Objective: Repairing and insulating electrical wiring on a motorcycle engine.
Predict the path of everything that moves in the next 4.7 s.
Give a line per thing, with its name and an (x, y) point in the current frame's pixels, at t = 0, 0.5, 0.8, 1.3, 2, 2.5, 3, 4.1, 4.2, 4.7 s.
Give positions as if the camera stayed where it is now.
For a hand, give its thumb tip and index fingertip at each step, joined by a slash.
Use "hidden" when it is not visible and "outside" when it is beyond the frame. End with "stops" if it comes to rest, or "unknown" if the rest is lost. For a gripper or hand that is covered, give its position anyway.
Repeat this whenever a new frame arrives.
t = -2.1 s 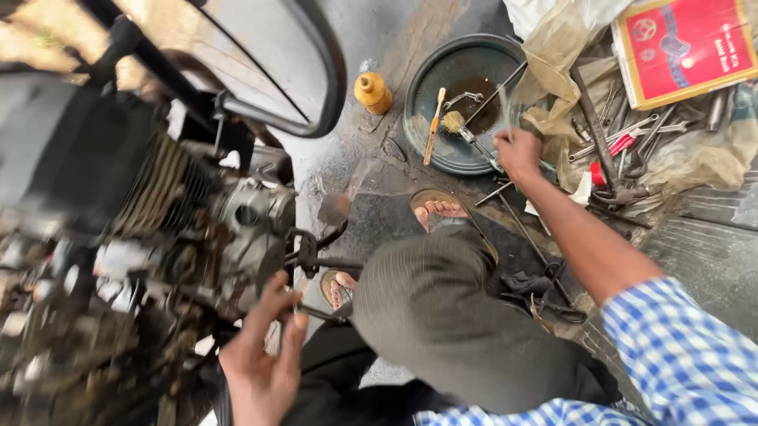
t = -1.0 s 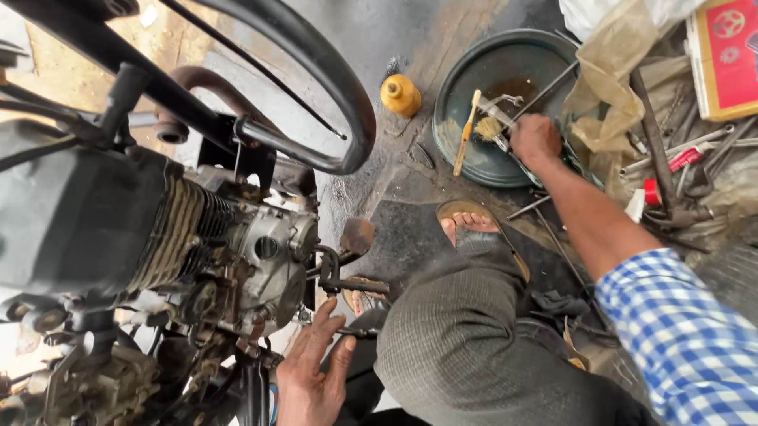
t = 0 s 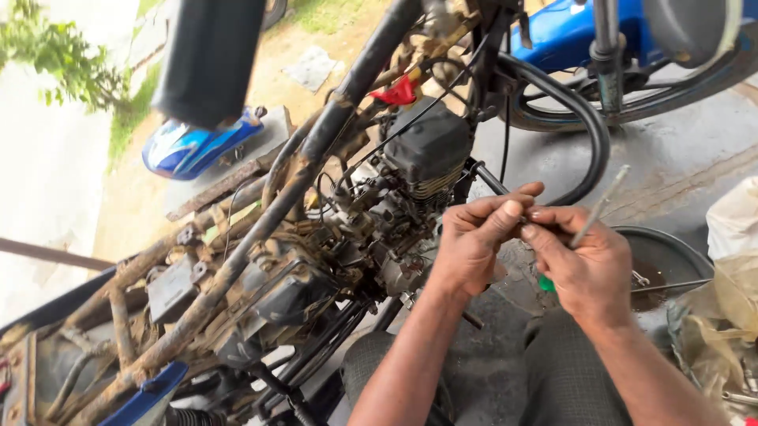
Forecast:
green-handled screwdriver: (577, 240) (528, 248) (525, 292) (518, 259) (520, 251) (479, 188) (454, 168) (463, 167) (461, 168) (459, 174)
left hand: (516, 207)/(529, 201) (467, 214)/(473, 213) (454, 187)/(465, 191) (466, 185)/(483, 185) (471, 169)/(485, 172) (423, 129)/(433, 133) (409, 110)/(413, 116) (418, 113)/(426, 111) (418, 113)/(426, 112) (418, 100)/(427, 110)
right hand: (531, 229)/(535, 218) (507, 242)/(505, 224) (511, 317)/(510, 273) (512, 298)/(513, 246) (522, 284)/(535, 237) (492, 222)/(493, 192) (466, 192)/(465, 169) (464, 187)/(464, 165) (463, 188)/(464, 166) (459, 199)/(464, 189)

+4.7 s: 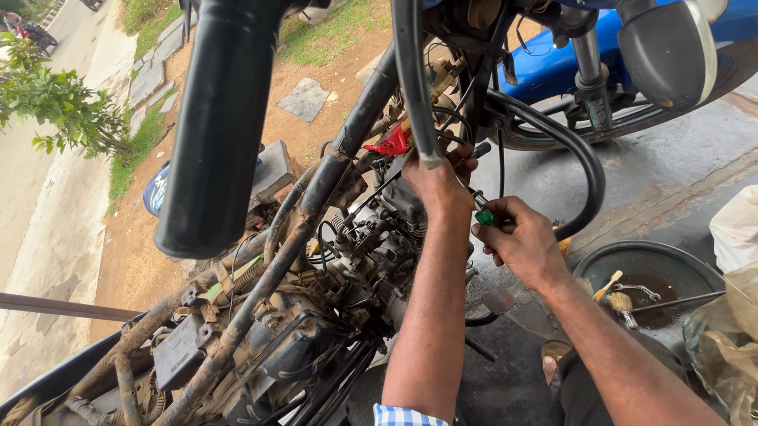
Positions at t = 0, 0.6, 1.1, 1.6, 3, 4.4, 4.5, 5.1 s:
green-handled screwdriver: (475, 202) (485, 207) (477, 202) (479, 190) (481, 183) (494, 192) (493, 191) (483, 196)
left hand: (430, 129)/(438, 138) (416, 124)/(452, 149) (440, 152)/(458, 154) (462, 159)/(468, 163) (495, 191)/(490, 173) (504, 199)/(487, 175) (506, 196)/(491, 176) (481, 176)/(486, 174)
right hand: (477, 228)/(481, 217) (489, 218)/(493, 197) (495, 203)/(487, 214) (498, 209)/(497, 217) (513, 192)/(496, 216) (507, 222)/(523, 212) (506, 216)/(514, 213) (522, 203)/(513, 210)

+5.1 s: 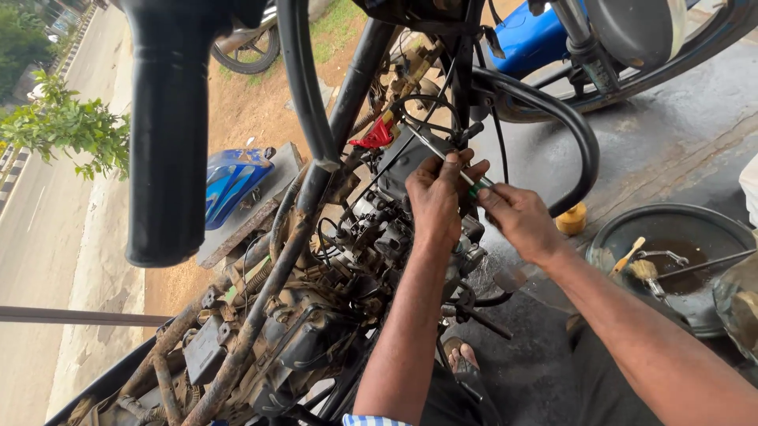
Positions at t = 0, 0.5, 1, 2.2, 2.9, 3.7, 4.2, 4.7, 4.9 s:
green-handled screwdriver: (462, 175) (463, 177) (470, 183) (464, 166) (413, 207) (460, 196) (485, 190) (462, 184) (462, 191)
dark grey rag: hidden hidden hidden hidden outside outside (744, 265) (637, 244) (594, 236)
left hand: (455, 156)/(462, 154) (452, 160)/(459, 156) (452, 157)/(461, 154) (449, 148)/(454, 145) (413, 198)/(434, 190) unknown
right hand: (499, 178)/(493, 186) (491, 172)/(490, 180) (496, 182)/(481, 210) (483, 189)/(492, 175) (442, 217)/(453, 208) outside (671, 297)/(687, 295) (493, 214)/(497, 191) (473, 213)/(487, 193)

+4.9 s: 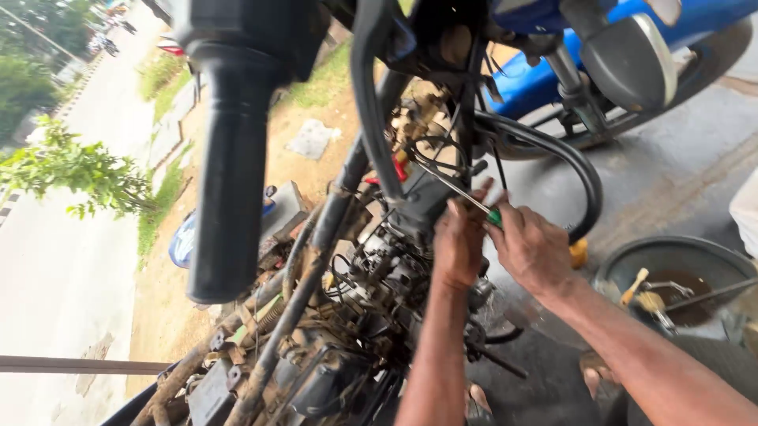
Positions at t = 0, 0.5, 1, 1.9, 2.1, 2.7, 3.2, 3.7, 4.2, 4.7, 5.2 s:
green-handled screwdriver: (476, 204) (472, 204) (469, 204) (476, 201) (474, 205) (475, 214) (478, 230) (453, 232) (443, 239) (450, 237) (437, 233)
dark grey rag: (607, 242) (497, 225) (511, 243) (504, 252) (503, 254) (516, 251) (498, 273) (472, 269) (458, 277) (470, 287) hidden
left hand: (458, 199)/(489, 190) (460, 223)/(502, 212) (489, 200)/(494, 208) (478, 204)/(516, 186) (497, 210)/(512, 216) (502, 199)/(505, 198) (432, 206)/(433, 198) (411, 203)/(407, 186) (404, 206)/(398, 188) (392, 229)/(386, 217) (475, 245)/(453, 240)
right hand: (488, 225)/(500, 204) (479, 219)/(490, 214) (495, 219)/(487, 233) (483, 219)/(496, 220) (494, 217)/(491, 228) (494, 213)/(482, 230) (493, 241)/(504, 256) (463, 258)/(483, 267) (449, 267)/(465, 246) (462, 254)/(456, 266) (446, 244)/(448, 265)

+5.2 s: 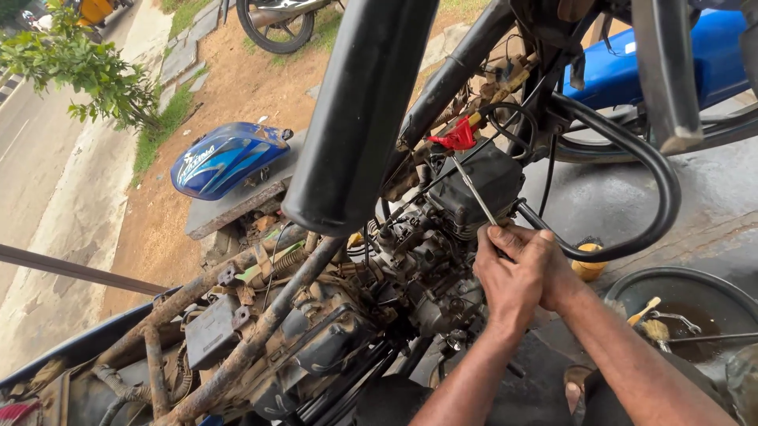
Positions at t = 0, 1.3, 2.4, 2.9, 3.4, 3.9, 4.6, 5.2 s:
green-handled screwdriver: (493, 220) (509, 221) (501, 217) (490, 223) (493, 218) (506, 211) (499, 221) (507, 217)
dark grey rag: hidden (532, 286) (518, 249) (507, 285) (502, 254) (523, 237) (510, 250) (525, 265)
left hand: (540, 240)/(509, 231) (464, 192)/(452, 183) (440, 148)/(448, 147) (437, 146)/(434, 145) (440, 149)/(437, 146) (436, 149)/(434, 142) (477, 244)/(476, 225) (526, 240)/(545, 239)
right hand: (499, 234)/(492, 256) (527, 237)/(506, 239) (496, 242)/(513, 219) (505, 234)/(484, 243) (500, 236)/(498, 243) (504, 237)/(524, 222) (500, 245)/(506, 247) (515, 235)/(512, 245)

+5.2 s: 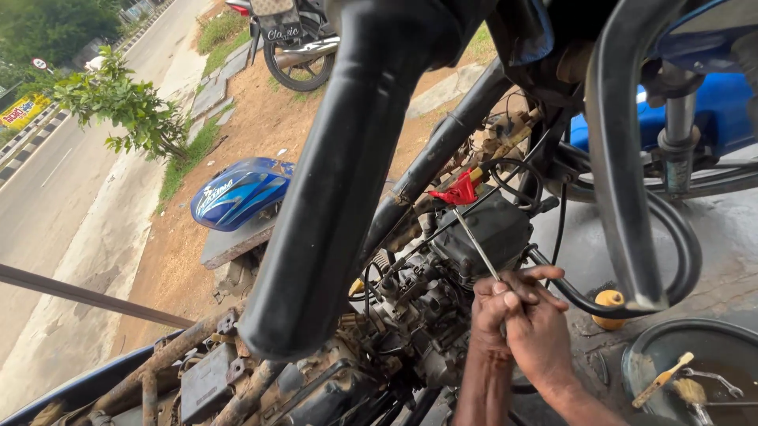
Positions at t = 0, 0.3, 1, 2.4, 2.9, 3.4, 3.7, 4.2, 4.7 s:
green-handled screwdriver: (494, 273) (490, 276) (496, 276) (499, 274) (574, 279) (601, 291) (601, 292) outside hidden
dark grey rag: (513, 327) (521, 335) (510, 302) (535, 342) (584, 346) (606, 355) (600, 357) outside hidden
left hand: (512, 303)/(533, 302) (520, 281)/(524, 271) (482, 278)/(529, 285) (545, 273)/(533, 283) (455, 208)/(464, 197) (445, 207)/(451, 196) (432, 203)/(442, 197) (577, 408)/(570, 360) outside
right hand: (503, 293)/(501, 302) (506, 282)/(490, 300) (494, 309)/(513, 311) (516, 270)/(489, 287) (602, 297)/(581, 318) (623, 304)/(604, 321) (624, 304)/(605, 316) outside unknown

